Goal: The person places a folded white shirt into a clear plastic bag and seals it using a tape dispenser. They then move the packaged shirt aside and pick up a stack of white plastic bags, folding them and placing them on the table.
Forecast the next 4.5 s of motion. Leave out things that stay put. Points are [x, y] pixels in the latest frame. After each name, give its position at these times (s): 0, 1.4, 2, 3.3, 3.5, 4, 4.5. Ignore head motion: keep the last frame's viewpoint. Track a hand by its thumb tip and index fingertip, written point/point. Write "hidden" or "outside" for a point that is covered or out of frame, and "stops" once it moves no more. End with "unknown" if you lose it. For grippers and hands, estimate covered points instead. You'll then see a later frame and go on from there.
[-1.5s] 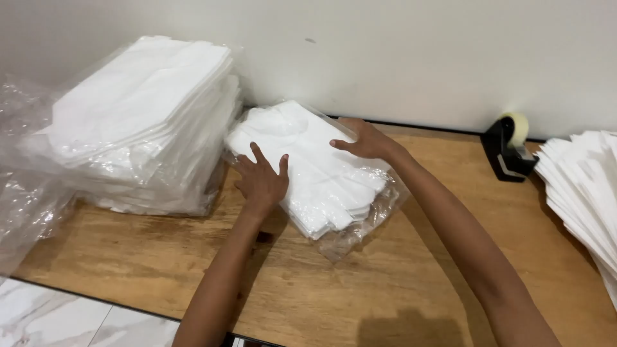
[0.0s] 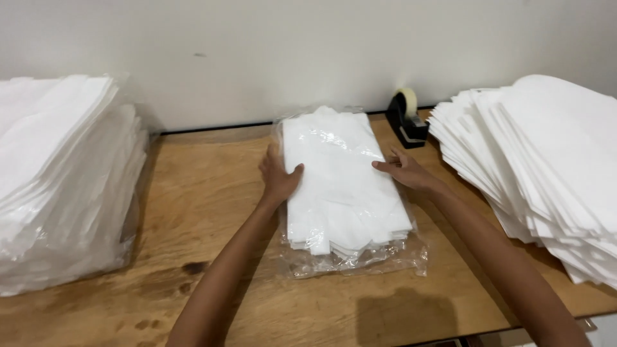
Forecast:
left hand: [303, 165]/[268, 144] [327, 248]/[325, 228] [341, 274]/[347, 260] [360, 288]/[346, 242] [361, 288]/[349, 240] [361, 282]/[353, 242] [341, 273]/[340, 242]
right hand: [369, 164]/[391, 150] [366, 241]/[368, 232] [365, 252]/[364, 248] [366, 257]/[363, 248] [363, 258]/[355, 243] [369, 261]/[356, 237] [377, 250]/[365, 244]

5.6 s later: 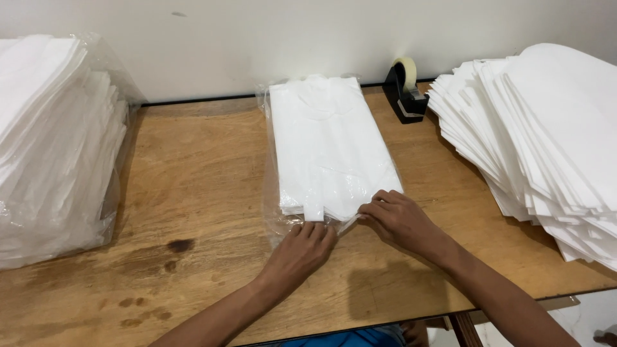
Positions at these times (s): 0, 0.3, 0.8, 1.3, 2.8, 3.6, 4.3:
left hand: [316, 247]/[325, 234] [312, 240]/[318, 226] [306, 242]/[306, 231] [298, 209]/[283, 218] [327, 225]/[346, 205] [369, 219]/[373, 194] [367, 221]/[384, 192]
right hand: [360, 218]/[360, 214] [369, 243]/[360, 216] [384, 207]/[379, 209] [384, 198]/[386, 206] [356, 208]/[357, 204] [384, 182]/[378, 168] [417, 87]/[417, 96]

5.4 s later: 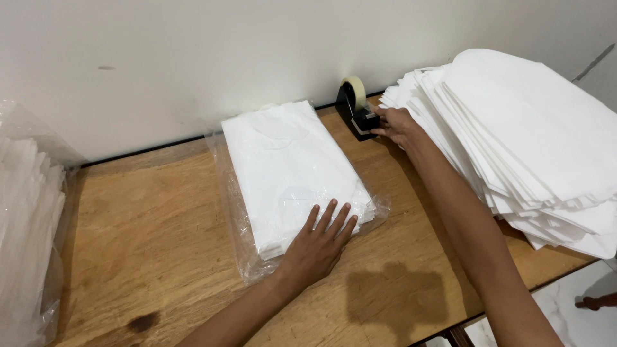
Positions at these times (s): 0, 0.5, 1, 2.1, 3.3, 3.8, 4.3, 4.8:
piece of clear tape: hidden hidden hidden hidden hidden hidden [378, 127] [355, 166]
right hand: [372, 107]/[384, 112] [370, 114]/[384, 116] [372, 112]/[375, 118] [372, 117]/[378, 117] [374, 117]/[376, 119] [371, 118]/[382, 118] [379, 127]/[380, 129] [355, 173]/[348, 158]

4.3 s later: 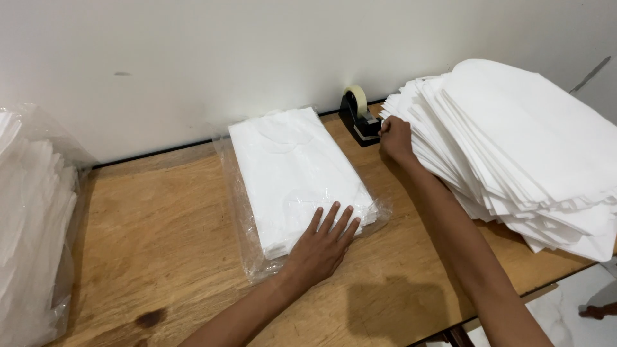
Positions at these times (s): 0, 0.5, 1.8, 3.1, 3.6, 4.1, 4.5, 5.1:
piece of clear tape: [380, 132] [358, 168] [350, 206] [346, 204] [344, 206] [346, 205] [347, 204] hidden
left hand: [346, 250]/[359, 222] [345, 249]/[357, 222] [346, 248]/[351, 221] [346, 249]/[352, 222] [345, 248]/[351, 221] [340, 246]/[343, 216] [325, 237]/[319, 225] [351, 217]/[351, 207]
right hand: [381, 132]/[382, 135] [358, 175]/[351, 160] [352, 209]/[352, 204] [351, 209]/[349, 208] [351, 210]/[346, 209] [351, 210]/[347, 205] [350, 208]/[346, 204] [373, 131]/[372, 124]

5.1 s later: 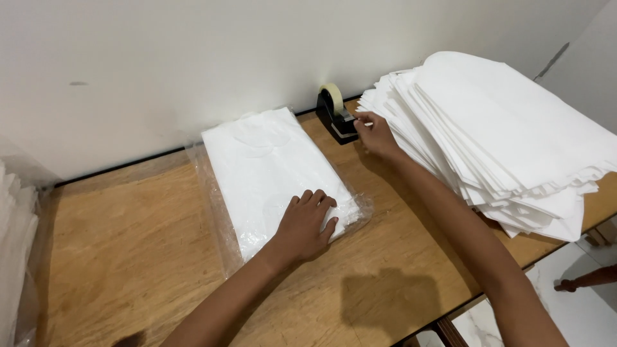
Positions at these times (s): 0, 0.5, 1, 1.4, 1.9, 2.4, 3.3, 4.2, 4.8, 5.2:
right hand: [351, 129]/[350, 123] [335, 131]/[351, 122] [349, 120]/[356, 120] [351, 113]/[363, 117] [348, 114]/[369, 118] [349, 115]/[367, 119] [356, 118]/[354, 121] [350, 118]/[357, 125] [352, 122]/[355, 126] [352, 124]/[357, 130]

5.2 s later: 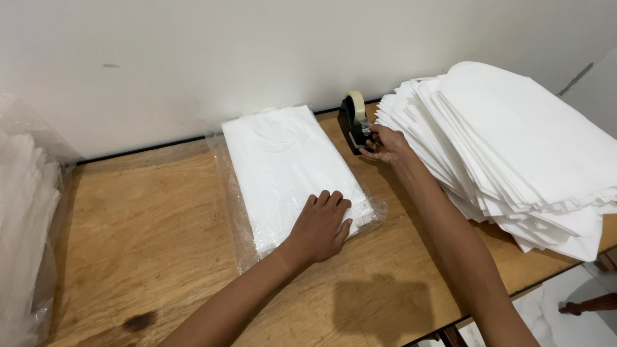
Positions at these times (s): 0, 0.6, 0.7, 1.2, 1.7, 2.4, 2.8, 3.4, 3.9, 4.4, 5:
piece of clear tape: hidden hidden hidden hidden hidden [369, 140] [363, 147] [290, 235] [271, 242] [267, 240] [264, 243]
left hand: [349, 221]/[348, 210] [348, 222]/[348, 210] [349, 222]/[348, 211] [348, 222]/[347, 210] [348, 221]/[347, 210] [349, 222]/[347, 210] [347, 227]/[346, 208] [271, 256]/[271, 255] [263, 249]/[266, 250] [261, 250]/[263, 248] [260, 246]/[262, 245]
right hand: [371, 127]/[375, 133] [370, 129]/[372, 132] [370, 128]/[371, 131] [369, 131]/[379, 132] [368, 134]/[378, 135] [371, 139]/[380, 139] [363, 149]/[375, 146] [291, 241]/[293, 228] [275, 243]/[274, 240] [273, 238]/[273, 235] [268, 244]/[272, 239]

